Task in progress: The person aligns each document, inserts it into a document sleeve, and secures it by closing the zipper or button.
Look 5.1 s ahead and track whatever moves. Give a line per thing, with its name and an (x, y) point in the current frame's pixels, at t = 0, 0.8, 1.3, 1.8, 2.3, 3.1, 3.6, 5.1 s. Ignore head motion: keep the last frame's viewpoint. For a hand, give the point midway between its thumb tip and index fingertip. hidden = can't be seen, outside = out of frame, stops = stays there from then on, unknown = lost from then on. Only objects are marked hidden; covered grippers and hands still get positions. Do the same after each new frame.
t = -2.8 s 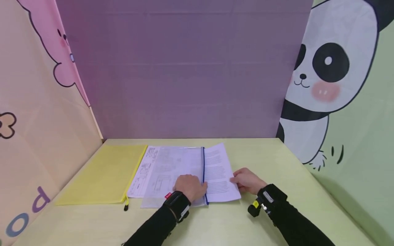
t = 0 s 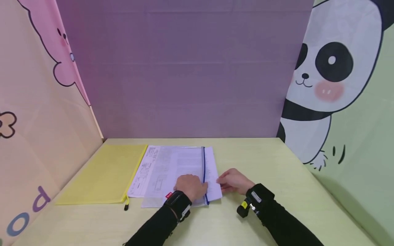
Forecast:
printed text document: (193, 172) (187, 172) (184, 172) (181, 172) (179, 172) (179, 174) (183, 175) (199, 176)
clear sleeve with blue zipper: (177, 174) (177, 174) (177, 174) (177, 174) (177, 173) (178, 174) (183, 175) (199, 176)
left hand: (201, 187) (201, 185) (201, 185) (201, 186) (201, 184) (201, 188) (204, 193) (207, 197)
right hand: (218, 182) (213, 182) (208, 180) (205, 182) (205, 182) (211, 178) (229, 169) (250, 168)

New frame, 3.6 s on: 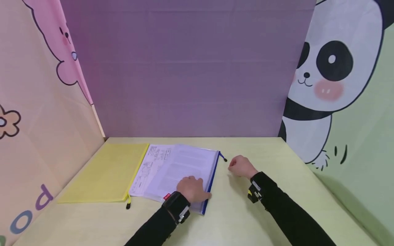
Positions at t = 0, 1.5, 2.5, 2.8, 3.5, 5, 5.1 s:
printed text document: (185, 174) (200, 175) stops
clear sleeve with blue zipper: (184, 174) (200, 175) stops
right hand: (230, 168) (251, 168) (253, 172) (251, 171) (248, 173) (241, 180) (241, 180)

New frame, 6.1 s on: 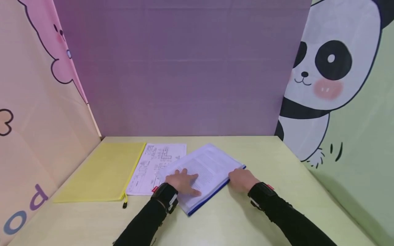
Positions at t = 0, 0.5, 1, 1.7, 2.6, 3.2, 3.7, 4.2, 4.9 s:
right hand: (234, 182) (233, 183) (229, 185) (228, 187) (222, 193) (221, 194) (217, 197) stops

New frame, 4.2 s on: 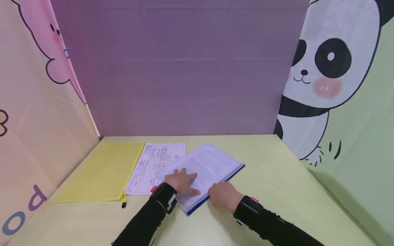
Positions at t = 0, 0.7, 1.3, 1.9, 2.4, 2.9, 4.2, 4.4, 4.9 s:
right hand: (216, 198) (216, 198) (214, 200) (208, 205) (207, 205) (205, 207) (192, 215) (191, 209) (195, 203)

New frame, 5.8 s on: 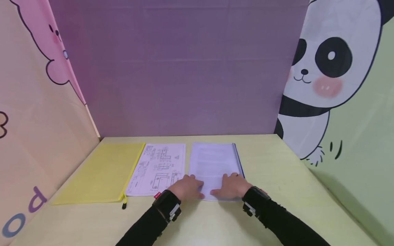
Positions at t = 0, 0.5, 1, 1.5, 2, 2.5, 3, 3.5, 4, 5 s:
printed text document: (215, 169) (217, 168) (223, 167) (238, 164) (241, 164) (240, 164) (248, 163) stops
clear sleeve with blue zipper: (216, 169) (217, 169) (224, 168) (239, 165) (241, 165) (241, 164) (248, 164) stops
yellow zipper sleeve: (105, 172) (105, 172) (105, 172) (105, 172) (105, 172) (105, 172) (101, 173) (100, 172) (125, 168) (186, 171)
left hand: (205, 191) (210, 192) (204, 192) (193, 179) (159, 169) (130, 175) (123, 179) (126, 167) (149, 158) (206, 172)
right hand: (220, 184) (219, 181) (226, 180) (241, 176) (244, 176) (244, 176) (252, 176) (252, 176) (246, 174) (204, 164)

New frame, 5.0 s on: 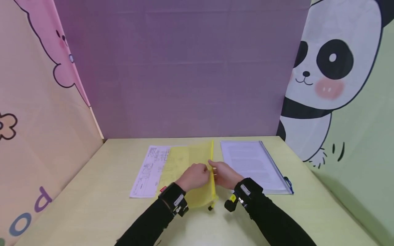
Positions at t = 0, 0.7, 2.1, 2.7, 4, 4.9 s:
yellow zipper sleeve: (188, 172) (197, 176) (194, 176) (195, 175) stops
left hand: (208, 173) (187, 182) (185, 185) (196, 190) (197, 195) unknown
right hand: (206, 165) (219, 170) (215, 213) (214, 219) (196, 216) (205, 214)

